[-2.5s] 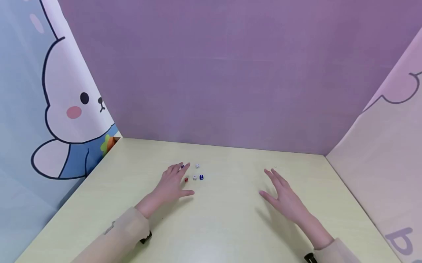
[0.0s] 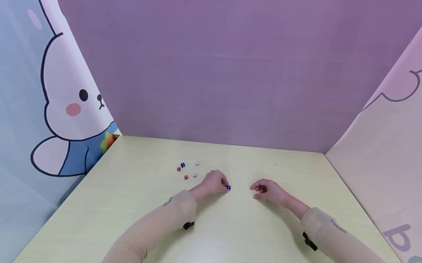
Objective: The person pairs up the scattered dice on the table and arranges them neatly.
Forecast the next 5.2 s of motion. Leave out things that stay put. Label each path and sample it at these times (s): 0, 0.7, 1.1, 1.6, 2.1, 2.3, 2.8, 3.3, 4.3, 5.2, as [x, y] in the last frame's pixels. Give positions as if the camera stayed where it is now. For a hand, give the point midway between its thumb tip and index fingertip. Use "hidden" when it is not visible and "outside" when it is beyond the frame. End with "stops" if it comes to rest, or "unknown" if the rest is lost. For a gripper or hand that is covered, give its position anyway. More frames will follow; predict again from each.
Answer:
blue die: [229, 188] [247, 190] [251, 190] stops
blue die: [183, 165] [183, 165] [183, 165] [183, 165] [183, 165] [183, 165] [183, 165] [183, 165] [195, 167] [208, 173]
left hand: [227, 190] [245, 194] [250, 194] [242, 188] [222, 182] [209, 172] [185, 158] [180, 165] [192, 170] [206, 176]

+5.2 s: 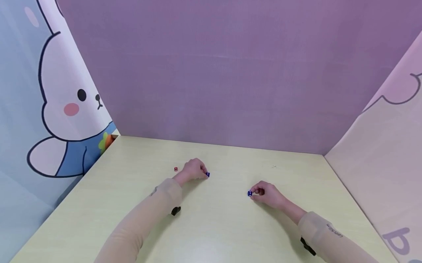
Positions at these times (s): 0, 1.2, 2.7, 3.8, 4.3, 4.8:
blue die: [208, 174] [230, 189] [246, 193] stops
left hand: [206, 177] [229, 192] [241, 195] [195, 179] [193, 181] [200, 184]

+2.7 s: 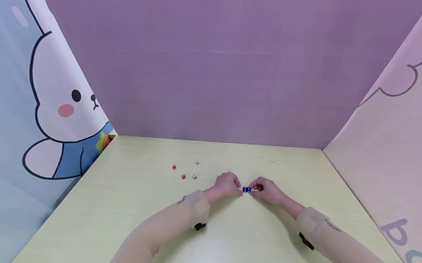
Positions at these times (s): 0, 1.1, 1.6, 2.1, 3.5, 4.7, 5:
white die: [194, 176] [194, 176] [194, 176] [200, 179] [228, 197] [248, 200] [251, 199]
left hand: [240, 192] [194, 178] [192, 179] [198, 182] [226, 201] [246, 204] [249, 203]
right hand: [249, 192] [249, 192] [249, 192] [249, 192] [249, 192] [252, 200] [252, 201]

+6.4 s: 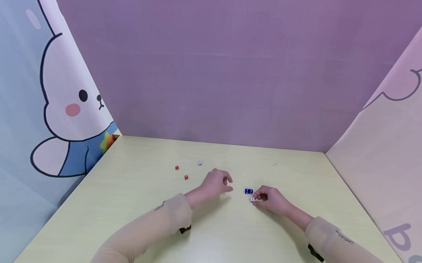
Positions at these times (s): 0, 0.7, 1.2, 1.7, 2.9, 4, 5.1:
white die: [200, 163] [200, 163] [200, 163] [203, 164] [216, 178] [237, 198] [249, 200]
left hand: [231, 186] [200, 161] [197, 165] [200, 166] [215, 180] [236, 201] [246, 204]

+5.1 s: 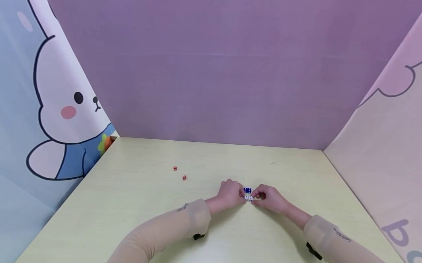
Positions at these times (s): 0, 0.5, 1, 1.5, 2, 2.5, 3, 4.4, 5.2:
red die: [185, 178] [185, 178] [185, 178] [185, 178] [184, 178] [189, 179] [200, 187] [230, 206] [248, 208]
left hand: [244, 201] [240, 198] [213, 185] [183, 179] [180, 181] [185, 182] [196, 189] [227, 210] [247, 211]
right hand: [251, 201] [251, 201] [251, 201] [251, 202] [250, 202] [251, 202] [251, 202] [251, 210] [251, 210]

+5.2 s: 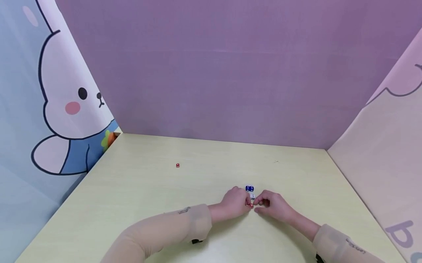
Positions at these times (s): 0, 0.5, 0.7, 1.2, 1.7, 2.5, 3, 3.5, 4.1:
red die: [177, 165] [177, 165] [177, 165] [177, 165] [177, 165] [177, 165] [178, 166] [183, 168] [195, 174]
left hand: [249, 209] [250, 208] [246, 207] [230, 196] [204, 171] [176, 164] [175, 167] [181, 170] [194, 176]

